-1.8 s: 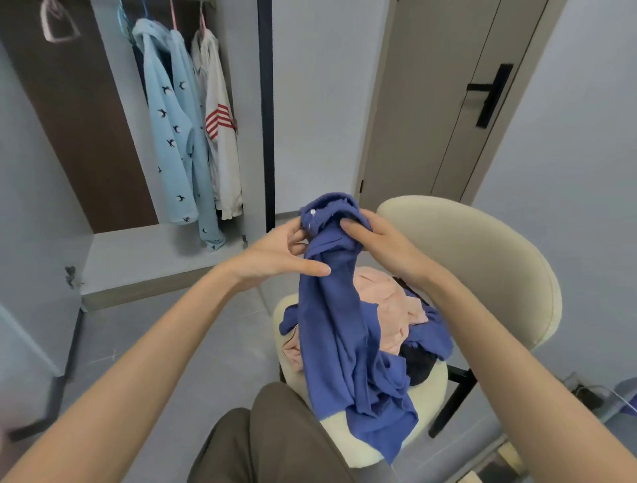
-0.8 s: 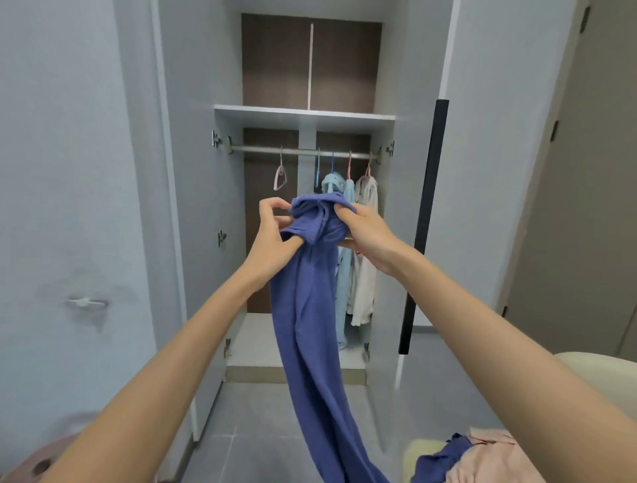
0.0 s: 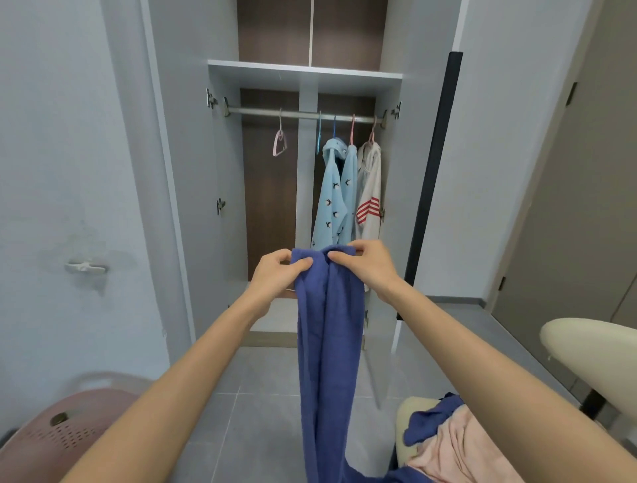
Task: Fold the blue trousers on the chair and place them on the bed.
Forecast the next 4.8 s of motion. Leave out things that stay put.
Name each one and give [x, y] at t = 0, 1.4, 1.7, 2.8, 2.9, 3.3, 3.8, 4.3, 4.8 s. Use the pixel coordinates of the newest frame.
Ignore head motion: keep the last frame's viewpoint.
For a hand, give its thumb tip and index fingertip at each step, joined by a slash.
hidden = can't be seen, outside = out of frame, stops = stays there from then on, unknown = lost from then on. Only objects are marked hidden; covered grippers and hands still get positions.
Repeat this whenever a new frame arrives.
blue trousers: [329, 364] [259, 310] [243, 316] [270, 358] [277, 365] [265, 350] [269, 379] [294, 378] [303, 378]
left hand: [309, 257]/[309, 259] [187, 205]/[186, 204] [183, 215]/[183, 216] [215, 251]/[213, 260] [217, 248]/[221, 254] [220, 219]/[234, 217] [274, 252]/[280, 251] [289, 256]/[290, 251] [299, 259]/[304, 246]
right hand: [331, 251]/[335, 259] [305, 206]/[296, 213] [302, 210]/[291, 212] [338, 234]/[338, 243] [339, 236]/[342, 247] [328, 226]/[317, 227] [299, 238]/[286, 239] [297, 245]/[288, 243] [295, 256]/[296, 259]

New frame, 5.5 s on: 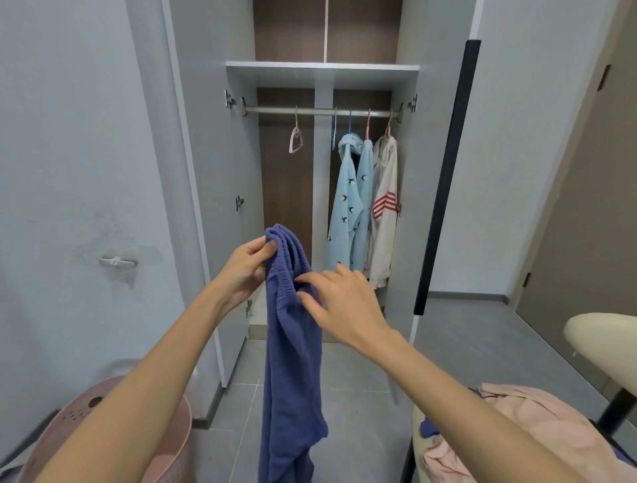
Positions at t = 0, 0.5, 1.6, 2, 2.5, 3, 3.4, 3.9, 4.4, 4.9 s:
blue trousers: [293, 364] [284, 366] [308, 376] [312, 378] [314, 383] [316, 380] [322, 384] [311, 383] [325, 380] [357, 351]
left hand: [278, 241]/[290, 240] [276, 246]/[289, 247] [289, 264]/[293, 255] [294, 271]/[297, 260] [303, 286]/[308, 274] [288, 279]/[289, 270] [294, 281]/[297, 271] [294, 280]/[297, 270] [296, 276]/[302, 272] [317, 234]/[320, 236]
right hand: [298, 288]/[293, 273] [281, 327]/[287, 315] [321, 316]/[319, 309] [334, 320]/[348, 325] [348, 336]/[347, 347] [343, 312]/[335, 304] [347, 321]/[342, 324] [356, 330]/[351, 333] [351, 299]/[360, 295] [382, 233]/[386, 227]

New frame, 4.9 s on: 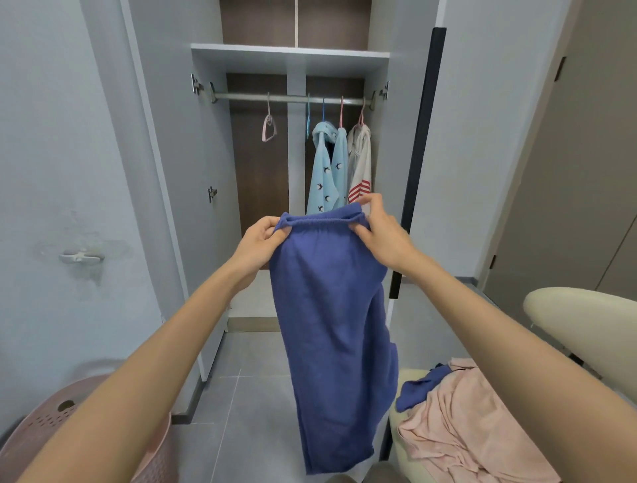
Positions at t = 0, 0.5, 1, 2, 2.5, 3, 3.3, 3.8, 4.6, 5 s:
blue trousers: [331, 334] [351, 323] [360, 335] [423, 222] [522, 284] [571, 420] [551, 457] [511, 437] [504, 440] [505, 439]
left hand: [290, 222]/[293, 224] [317, 198]/[310, 199] [325, 208]/[320, 216] [407, 126]/[405, 134] [493, 213]/[486, 223] [540, 365]/[519, 371] [517, 413]/[499, 419] [477, 414]/[463, 420] [483, 467]/[476, 467] outside
right hand: [353, 219]/[356, 213] [388, 203]/[381, 213] [405, 212]/[399, 226] [478, 127]/[467, 142] [591, 202]/[583, 218] outside [614, 422]/outside [550, 416]/[565, 441] [574, 447]/[576, 463] outside

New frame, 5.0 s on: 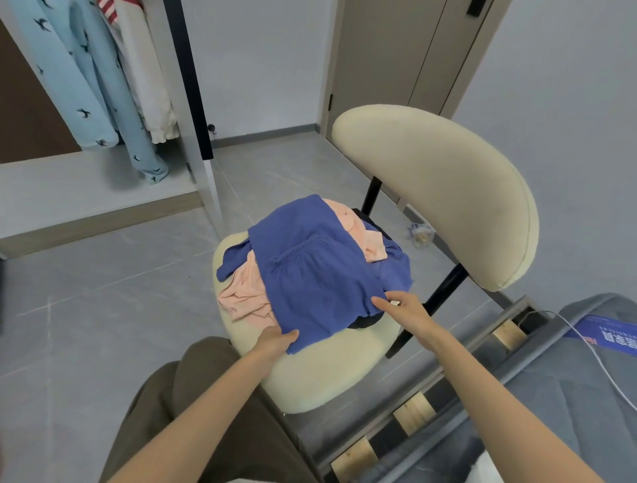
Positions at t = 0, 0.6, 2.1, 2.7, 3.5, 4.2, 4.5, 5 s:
blue trousers: [314, 271] [316, 271] [351, 306] [336, 298] [312, 271] stops
left hand: [296, 332]/[292, 334] [292, 331]/[285, 330] [361, 383]/[362, 367] [333, 368]/[331, 361] [260, 280]/[266, 282] [290, 306]/[286, 303] [284, 303]/[277, 300] [305, 303]/[294, 303]
right hand: [372, 296]/[380, 313] [393, 298]/[389, 296] [461, 328]/[458, 323] [431, 308]/[447, 302] [358, 240]/[368, 226] [390, 270]/[390, 287] [386, 267]/[392, 284] [371, 281]/[389, 289]

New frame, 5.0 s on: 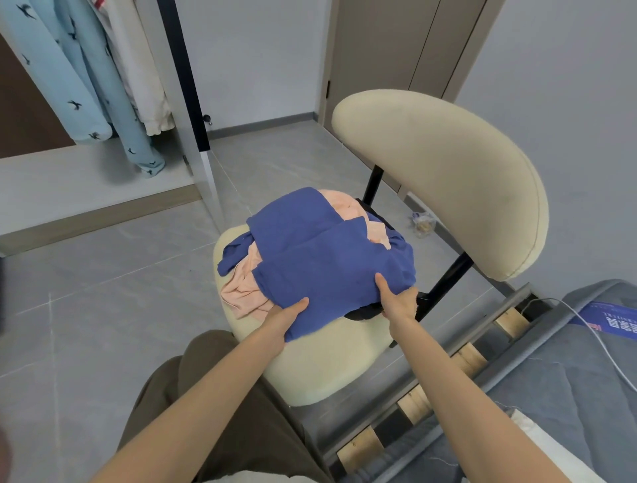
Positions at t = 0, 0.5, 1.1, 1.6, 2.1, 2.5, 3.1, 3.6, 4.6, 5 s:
blue trousers: [317, 261] [319, 265] [350, 304] [324, 284] [307, 267] [308, 266] [311, 254] [313, 259] [313, 263] [315, 265]
left hand: [308, 296]/[297, 296] [313, 297]/[305, 294] [368, 354]/[365, 354] [301, 302]/[300, 301] [261, 252]/[270, 262] [266, 261]/[270, 259] [323, 301]/[312, 258] [334, 295]/[311, 249] [314, 240]/[302, 232] [314, 244]/[301, 229]
right hand: [375, 273]/[393, 280] [373, 271]/[379, 265] [438, 308]/[444, 295] [379, 251]/[384, 251] [331, 216]/[332, 219] [354, 224]/[347, 217] [371, 256]/[371, 260] [387, 261]/[395, 267] [336, 259]/[354, 264] [354, 265]/[364, 260]

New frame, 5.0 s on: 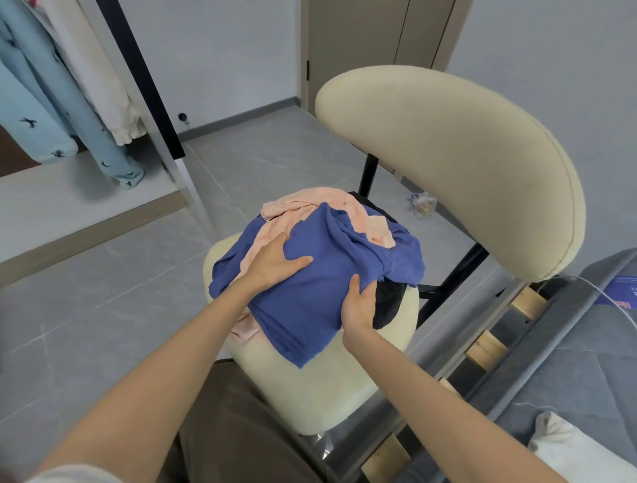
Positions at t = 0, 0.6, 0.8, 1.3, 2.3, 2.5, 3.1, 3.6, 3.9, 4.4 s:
blue trousers: [315, 279] [363, 332] [412, 374] outside outside outside outside outside outside outside
left hand: [311, 254]/[295, 238] [345, 291]/[330, 273] [397, 346]/[389, 326] outside/[588, 450] outside outside outside outside outside/[533, 457] outside/[594, 465]
right hand: [358, 274]/[368, 264] [413, 284]/[403, 271] [460, 317]/[447, 316] [627, 409]/[595, 403] outside outside [636, 463]/outside [611, 437]/[609, 458] outside/[635, 426] outside

